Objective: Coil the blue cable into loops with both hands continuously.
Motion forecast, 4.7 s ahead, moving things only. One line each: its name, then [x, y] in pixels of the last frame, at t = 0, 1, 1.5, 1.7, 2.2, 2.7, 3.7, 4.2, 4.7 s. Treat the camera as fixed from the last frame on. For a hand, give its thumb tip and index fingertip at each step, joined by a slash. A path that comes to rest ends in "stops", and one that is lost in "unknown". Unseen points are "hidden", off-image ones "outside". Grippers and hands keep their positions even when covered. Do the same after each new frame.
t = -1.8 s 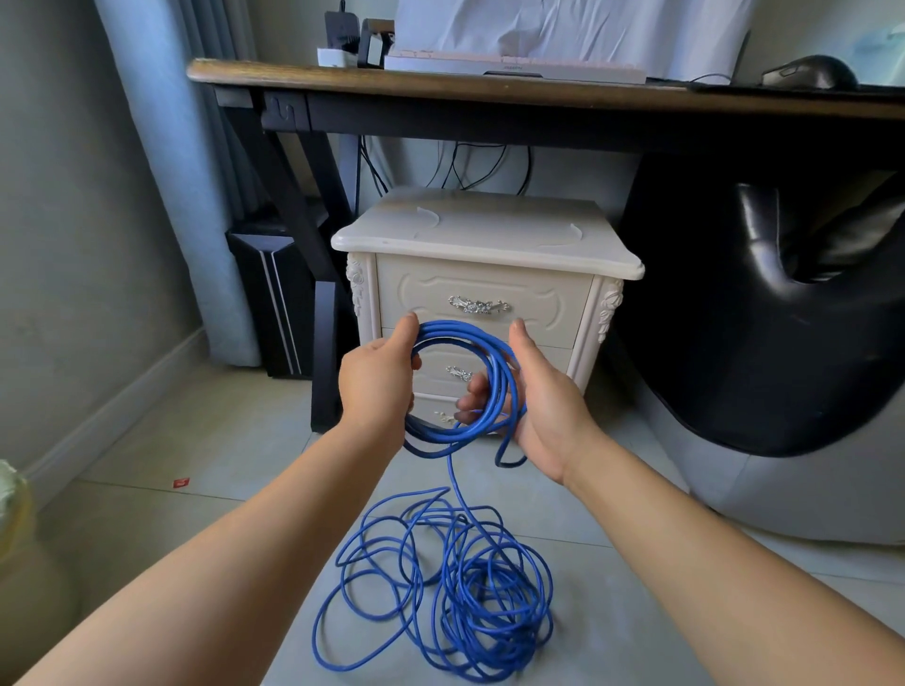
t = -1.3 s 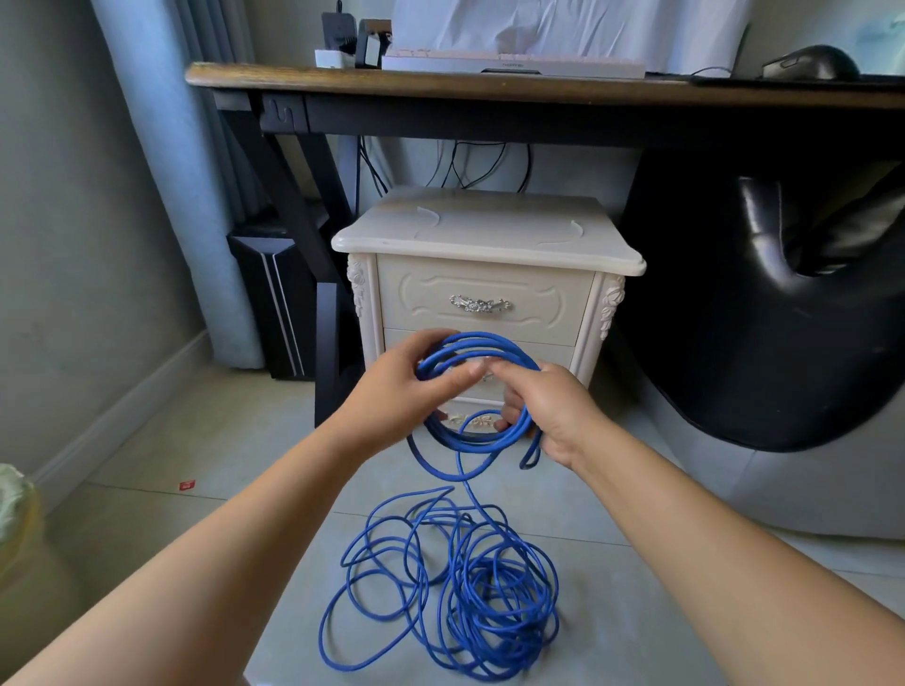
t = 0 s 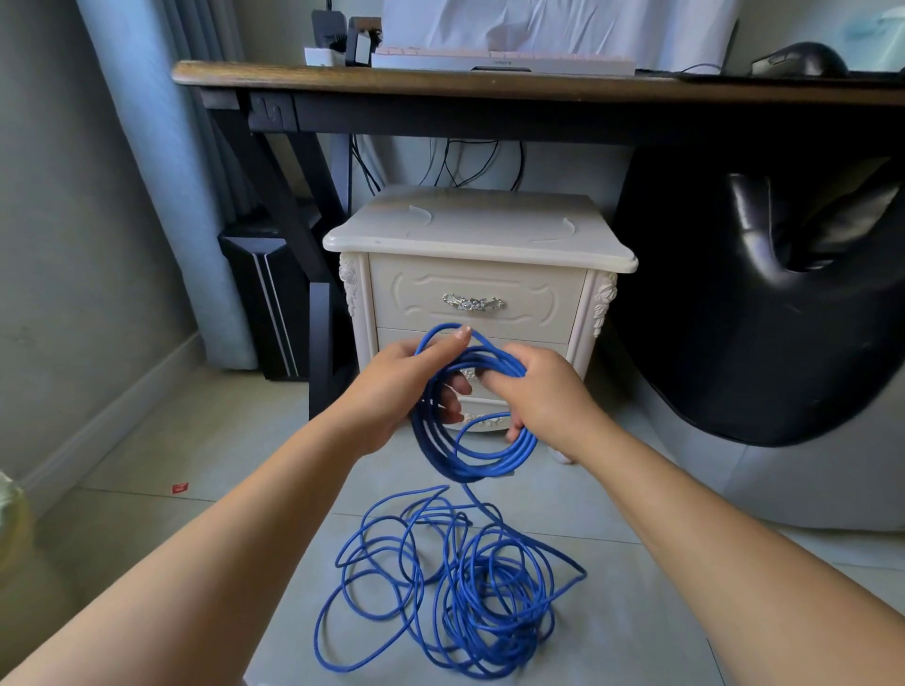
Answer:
long blue cable: [472, 464] [453, 438] [472, 444] [481, 448] [467, 444] [452, 424] [481, 430] [486, 425] [476, 467]
left hand: [472, 331]/[479, 365] [430, 315]/[444, 319] [432, 319]/[439, 338] [465, 344]/[471, 354] [467, 326]/[451, 364] [397, 300]/[405, 352] [447, 309]/[441, 331] [462, 328]/[465, 339] [504, 368]/[465, 392]
right hand: [483, 371]/[492, 382] [485, 350]/[492, 347] [479, 364]/[494, 372] [505, 380]/[502, 371] [476, 391]/[489, 387] [453, 387]/[460, 368] [493, 365]/[492, 356] [498, 347]/[529, 377] [474, 393]/[472, 390]

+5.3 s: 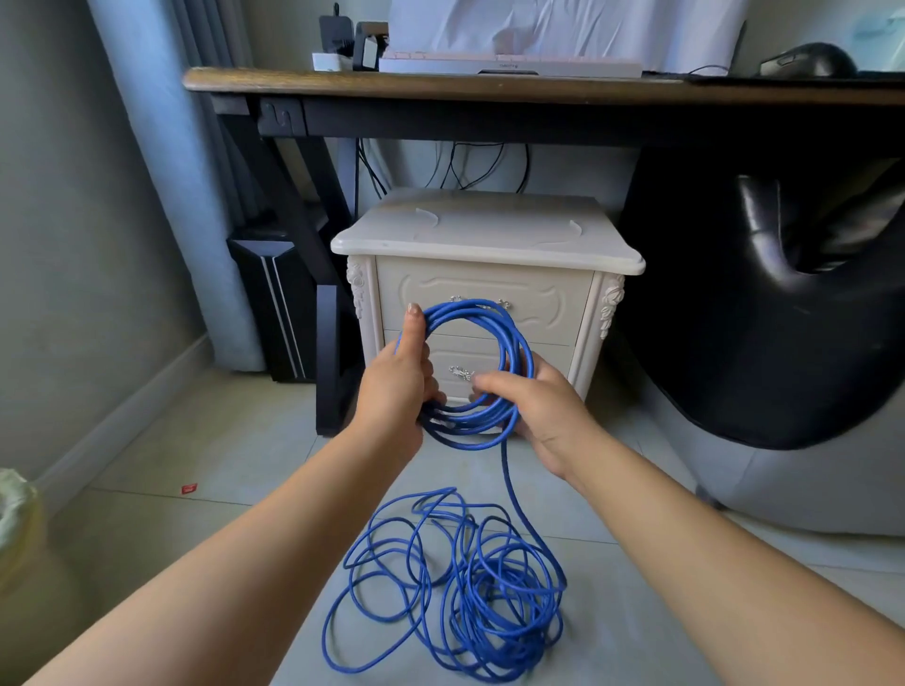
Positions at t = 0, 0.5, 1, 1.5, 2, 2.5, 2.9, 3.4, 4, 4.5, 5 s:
long blue cable: [472, 426] [484, 455] [480, 447] [481, 416] [486, 450] [488, 461] [476, 416] [494, 443] [494, 466] [470, 411] [496, 437]
left hand: [417, 305]/[420, 357] [480, 346]/[477, 369] [469, 322]/[462, 358] [428, 306]/[431, 358] [477, 325]/[481, 363] [469, 325]/[475, 357] [420, 300]/[433, 332] [452, 324]/[482, 349] [498, 354]/[470, 384] [423, 288]/[423, 347] [462, 310]/[478, 341]
right hand: [472, 378]/[488, 372] [504, 377]/[508, 371] [485, 381]/[495, 375] [482, 363]/[483, 365] [509, 371]/[519, 359] [487, 376]/[497, 349] [486, 382]/[494, 370] [508, 351]/[524, 346] [489, 381]/[486, 346] [488, 365]/[490, 362] [517, 356]/[500, 346]

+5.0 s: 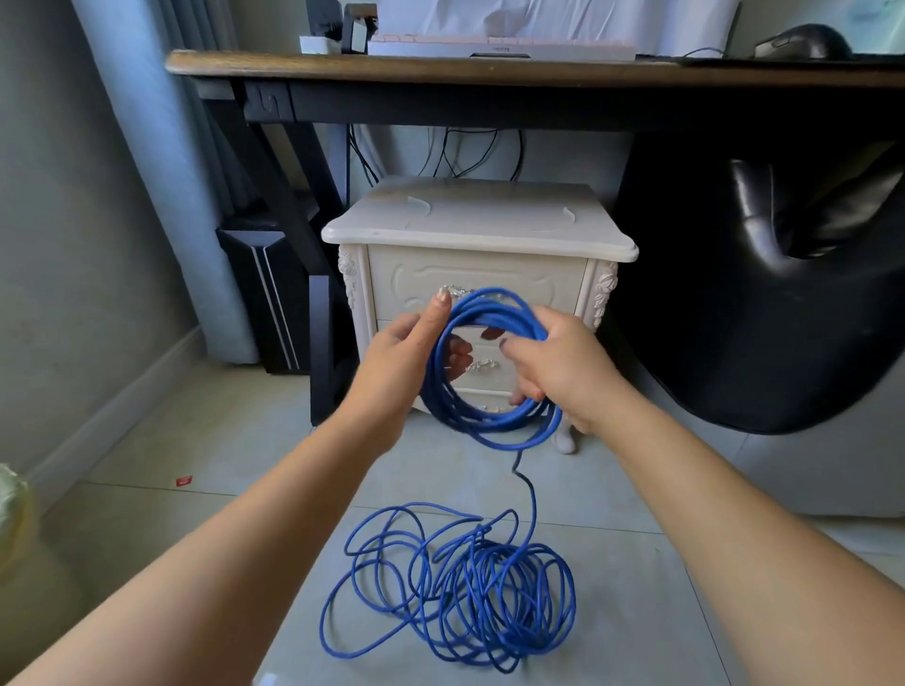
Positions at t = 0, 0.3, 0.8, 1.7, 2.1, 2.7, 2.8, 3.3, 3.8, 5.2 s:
long blue cable: [488, 424] [483, 463] [470, 432] [473, 456] [472, 462] [481, 399] [489, 403] [521, 461] [504, 473] [482, 454]
left hand: [452, 296]/[469, 328] [495, 344]/[481, 372] [429, 292]/[423, 347] [454, 319]/[466, 363] [469, 316]/[462, 366] [421, 287]/[443, 332] [438, 292]/[461, 336] [559, 361]/[530, 327] [506, 358]/[492, 377] [505, 375]/[482, 385]
right hand: [509, 343]/[491, 333] [481, 374]/[481, 354] [488, 356]/[482, 386] [488, 330]/[504, 360] [491, 313]/[474, 370] [494, 326]/[503, 340] [507, 320]/[523, 337] [531, 366]/[534, 378] [488, 400]/[500, 377] [492, 394]/[484, 392]

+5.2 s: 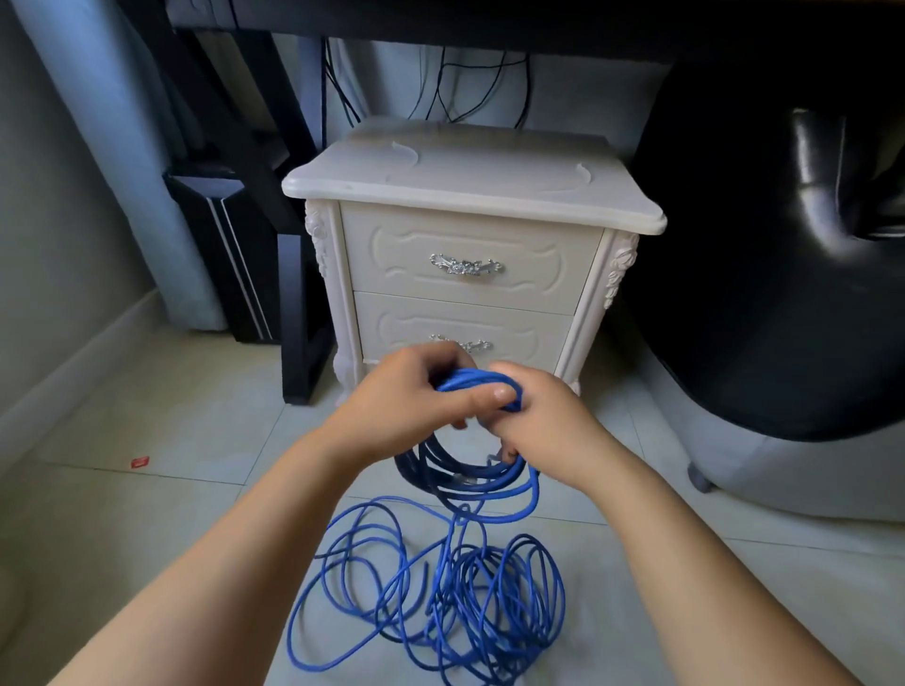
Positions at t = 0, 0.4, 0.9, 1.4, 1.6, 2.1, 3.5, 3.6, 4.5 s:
long blue cable: [470, 484] [463, 463] [450, 445] [466, 475] [463, 501] [452, 475] [467, 491] [465, 481] [475, 455]
left hand: [504, 386]/[473, 393] [463, 311]/[439, 364] [402, 287]/[420, 337] [467, 350]/[453, 361] [483, 399]/[459, 378] [462, 358]/[423, 370] [499, 403]/[438, 405] [491, 388]/[435, 392] [465, 362]/[460, 365]
right hand: [485, 404]/[475, 402] [468, 386]/[463, 393] [461, 378]/[479, 372] [507, 397]/[488, 374] [494, 411]/[480, 399] [456, 424]/[469, 414] [457, 417]/[467, 391] [455, 418]/[461, 402] [495, 366]/[507, 369]

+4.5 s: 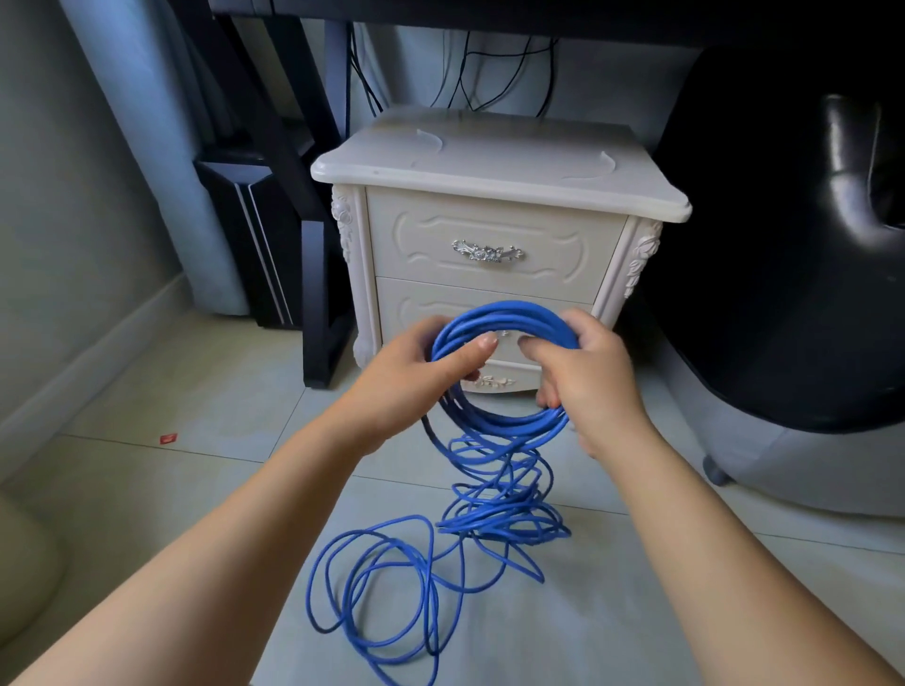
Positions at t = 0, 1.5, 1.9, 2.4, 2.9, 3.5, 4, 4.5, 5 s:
long blue cable: [499, 429] [496, 443] [486, 480] [466, 429] [470, 414] [506, 432] [497, 463] [518, 434] [559, 410]
left hand: [493, 337]/[486, 343] [488, 309]/[479, 350] [505, 365]/[478, 379] [436, 286]/[433, 311] [432, 274]/[429, 302] [500, 325]/[486, 331] [514, 358]/[489, 360] [526, 300]/[516, 322] [496, 351]/[529, 350]
right hand: [519, 345]/[532, 347] [530, 361]/[525, 362] [502, 377]/[506, 382] [521, 349]/[511, 402] [486, 349]/[493, 339] [536, 362]/[540, 343] [509, 378]/[510, 352] [543, 343]/[552, 336] [587, 332]/[594, 325]

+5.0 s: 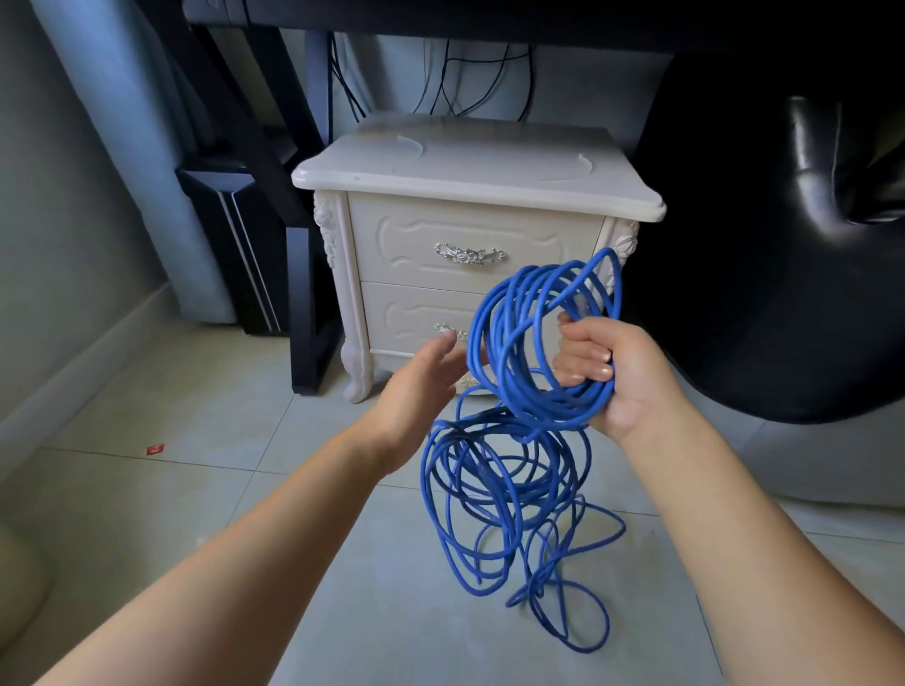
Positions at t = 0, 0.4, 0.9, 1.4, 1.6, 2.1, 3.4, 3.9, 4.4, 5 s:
long blue cable: [537, 407] [549, 398] [551, 405] [547, 404] [544, 408] [483, 413] [464, 443] [459, 472] [463, 491] [468, 434]
left hand: [474, 351]/[508, 349] [491, 469]/[490, 389] [453, 421]/[458, 419] [462, 396]/[438, 407] [464, 405]/[446, 424] [401, 340]/[429, 350] unknown
right hand: [562, 330]/[568, 323] [570, 324]/[596, 327] [616, 317]/[633, 315] [634, 328]/[649, 323] [640, 325]/[647, 314] [571, 352]/[569, 344] [545, 392]/[520, 375] [510, 442]/[474, 405] [480, 426]/[480, 396] [537, 371]/[539, 392]

